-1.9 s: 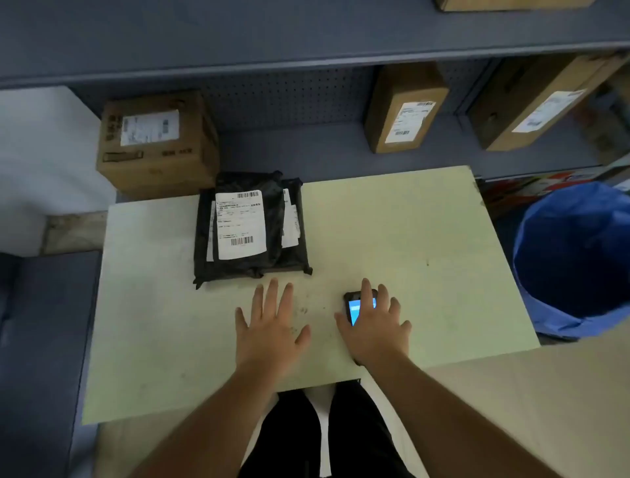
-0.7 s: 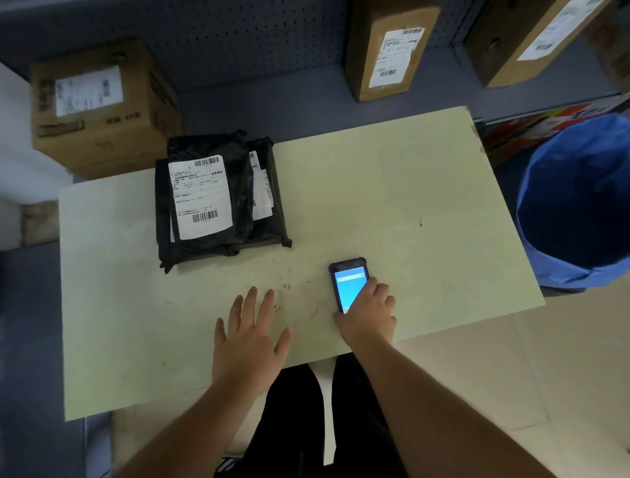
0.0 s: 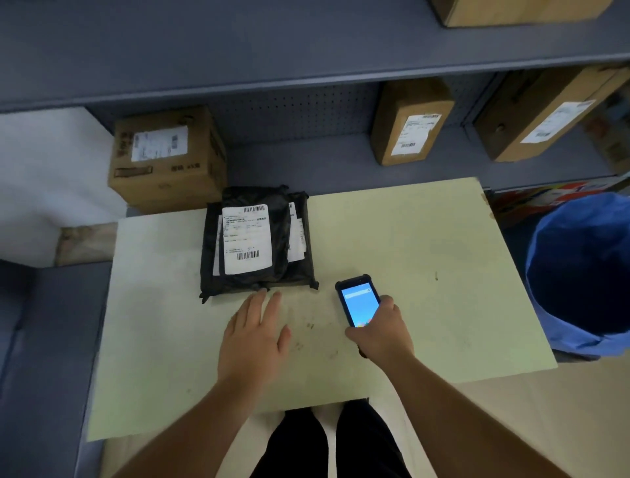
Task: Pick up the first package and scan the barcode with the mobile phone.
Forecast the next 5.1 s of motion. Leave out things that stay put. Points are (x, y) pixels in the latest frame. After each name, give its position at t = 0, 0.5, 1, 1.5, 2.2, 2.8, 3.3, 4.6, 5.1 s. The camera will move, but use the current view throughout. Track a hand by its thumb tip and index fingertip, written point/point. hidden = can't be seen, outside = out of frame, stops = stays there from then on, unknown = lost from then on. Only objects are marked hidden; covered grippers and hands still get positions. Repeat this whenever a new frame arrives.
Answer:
black mobile phone: (362, 312) (334, 270) (315, 251) (333, 247) (336, 239) (312, 258) (281, 272) (317, 260) (396, 243)
black package with white label: (253, 237) (253, 237) (252, 234) (260, 232) (266, 230) (234, 200) (212, 184) (239, 199) (319, 211)
left hand: (284, 327)/(275, 299) (242, 257)/(216, 239) (260, 228)/(219, 231) (278, 231)/(237, 230) (261, 228)/(257, 228) (229, 204)/(218, 197) (209, 188)/(193, 179) (234, 197)/(218, 190) (314, 208)/(308, 202)
right hand: (350, 333)/(376, 303) (322, 296)/(345, 259) (305, 281)/(327, 241) (319, 276)/(343, 237) (327, 270)/(347, 229) (308, 287)/(327, 252) (273, 301)/(300, 265) (310, 288)/(335, 260) (385, 271)/(406, 242)

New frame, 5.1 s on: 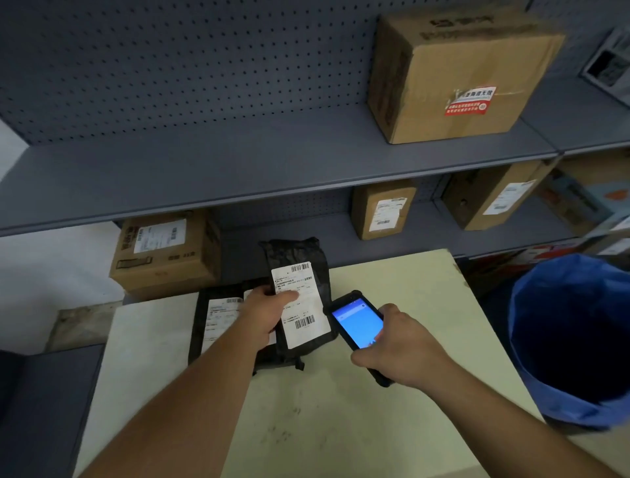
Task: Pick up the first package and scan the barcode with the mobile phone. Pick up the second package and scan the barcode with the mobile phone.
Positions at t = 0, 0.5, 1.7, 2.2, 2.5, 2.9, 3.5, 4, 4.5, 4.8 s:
black mobile phone: (363, 332) (412, 332) (433, 335) (379, 336) (328, 344) (282, 348) (276, 345) (284, 344) (288, 348) (281, 357)
black package with white label: (300, 298) (353, 301) (386, 300) stops
black package with white label: (222, 327) (222, 327) (222, 327) (222, 327) (222, 327) (226, 331) (229, 333) (232, 332) (225, 336) (204, 337)
left hand: (296, 295)/(290, 290) (353, 295)/(350, 294) (386, 295)/(383, 300) (325, 292)/(311, 290) (264, 303)/(256, 303) (214, 319)/(191, 321) (238, 324)/(204, 331) (245, 323)/(206, 324) (224, 329)/(213, 336) (202, 329)/(191, 336)
right hand: (356, 359)/(375, 328) (406, 355)/(423, 328) (427, 354)/(439, 326) (376, 357)/(389, 332) (323, 370)/(336, 338) (275, 375)/(290, 338) (271, 370)/(285, 343) (279, 368)/(292, 341) (284, 372)/(297, 342) (276, 382)/(291, 346)

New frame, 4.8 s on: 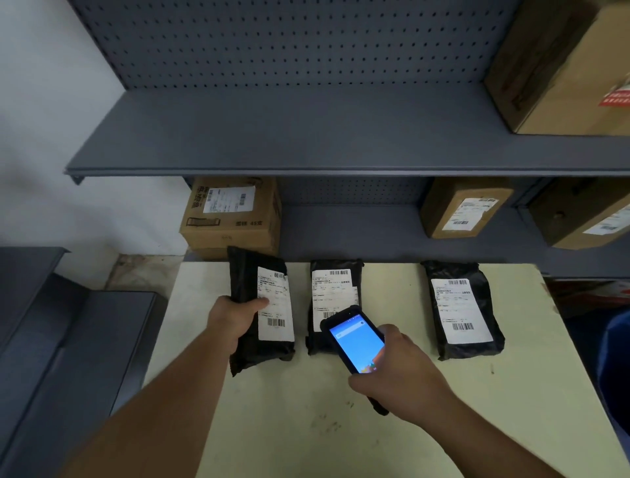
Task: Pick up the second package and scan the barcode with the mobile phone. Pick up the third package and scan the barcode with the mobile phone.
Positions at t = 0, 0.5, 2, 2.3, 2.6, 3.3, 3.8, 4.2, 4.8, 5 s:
black mobile phone: (361, 352) (337, 359) (330, 362) (339, 360) (377, 353) (474, 344) (504, 340) (513, 344) (485, 340) (455, 338)
black package with white label: (263, 309) (255, 274) (258, 265) (261, 268) (296, 274) (390, 299) (407, 308) (412, 306) (418, 306) (418, 306)
left hand: (268, 302)/(254, 307) (258, 274)/(242, 267) (261, 268)/(240, 257) (265, 270)/(244, 260) (300, 272)/(285, 264) (394, 290)/(385, 296) (419, 293)/(392, 308) (418, 292)/(397, 297) (392, 287)/(371, 277) (347, 283)/(333, 275)
right hand: (356, 379)/(371, 342) (331, 388)/(354, 361) (319, 390)/(345, 361) (328, 387)/(354, 361) (365, 377)/(390, 352) (465, 364)/(485, 350) (495, 358)/(513, 344) (505, 361)/(522, 347) (474, 358)/(494, 342) (445, 358)/(464, 340)

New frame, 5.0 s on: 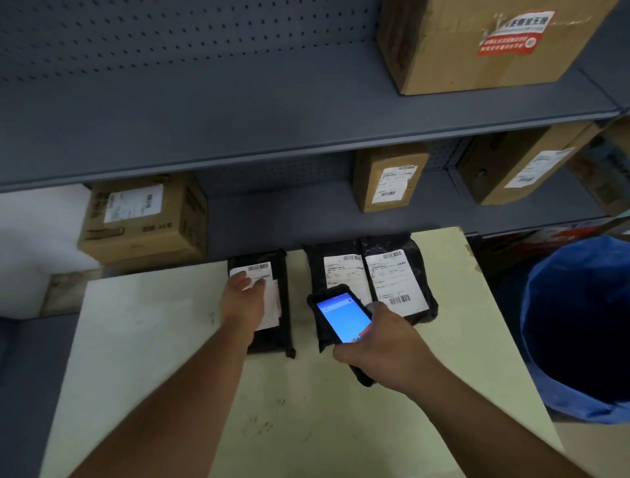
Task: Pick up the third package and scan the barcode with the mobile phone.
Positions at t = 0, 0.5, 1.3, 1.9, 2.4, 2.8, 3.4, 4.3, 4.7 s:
black mobile phone: (349, 327) (297, 335) (302, 333) (321, 331) (287, 349) (232, 376) (176, 388) (204, 385) (273, 369)
black package with white label: (259, 301) (258, 303) (265, 302) (272, 302) (238, 301) (189, 287) (151, 276) (167, 285) (223, 282)
left hand: (258, 280)/(246, 273) (236, 298)/(215, 300) (274, 299)/(249, 300) (275, 300)/(251, 299) (232, 297)/(229, 300) (180, 291)/(176, 281) (142, 288)/(131, 272) (160, 292)/(151, 276) (216, 283)/(213, 275)
right hand: (338, 351)/(360, 327) (285, 358)/(310, 332) (292, 356)/(312, 336) (311, 357)/(330, 334) (278, 377)/(301, 351) (218, 408)/(249, 374) (156, 421)/(197, 383) (186, 418)/(222, 379) (257, 400)/(292, 366)

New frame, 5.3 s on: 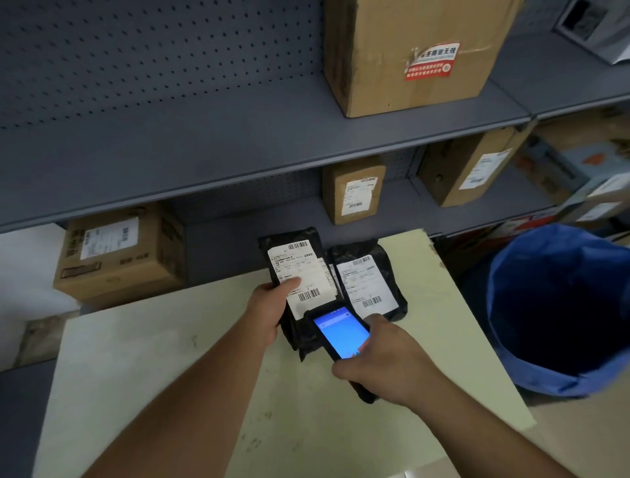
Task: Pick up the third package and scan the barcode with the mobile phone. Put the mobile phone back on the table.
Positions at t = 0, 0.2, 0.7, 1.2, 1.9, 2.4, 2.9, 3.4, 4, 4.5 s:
black mobile phone: (348, 343) (371, 334) (398, 323) (395, 326) (335, 350) (282, 383) (305, 426) (310, 435) (308, 429) (303, 438)
black package with white label: (301, 281) (324, 282) (347, 280) (347, 279) (349, 284) stops
left hand: (298, 283)/(297, 285) (324, 283)/(322, 284) (346, 280)/(344, 281) (344, 278)/(341, 283) (283, 306)/(260, 296) (229, 360)/(205, 336) (233, 404)/(209, 375) (236, 427)/(210, 397) (227, 435)/(202, 405) (221, 421)/(196, 390)
right hand: (338, 368)/(360, 345) (363, 359)/(382, 338) (389, 346)/(407, 320) (386, 350)/(404, 323) (326, 374)/(350, 352) (273, 407)/(300, 374) (291, 449)/(322, 407) (296, 456)/(327, 420) (294, 449)/(328, 416) (280, 419)/(314, 382)

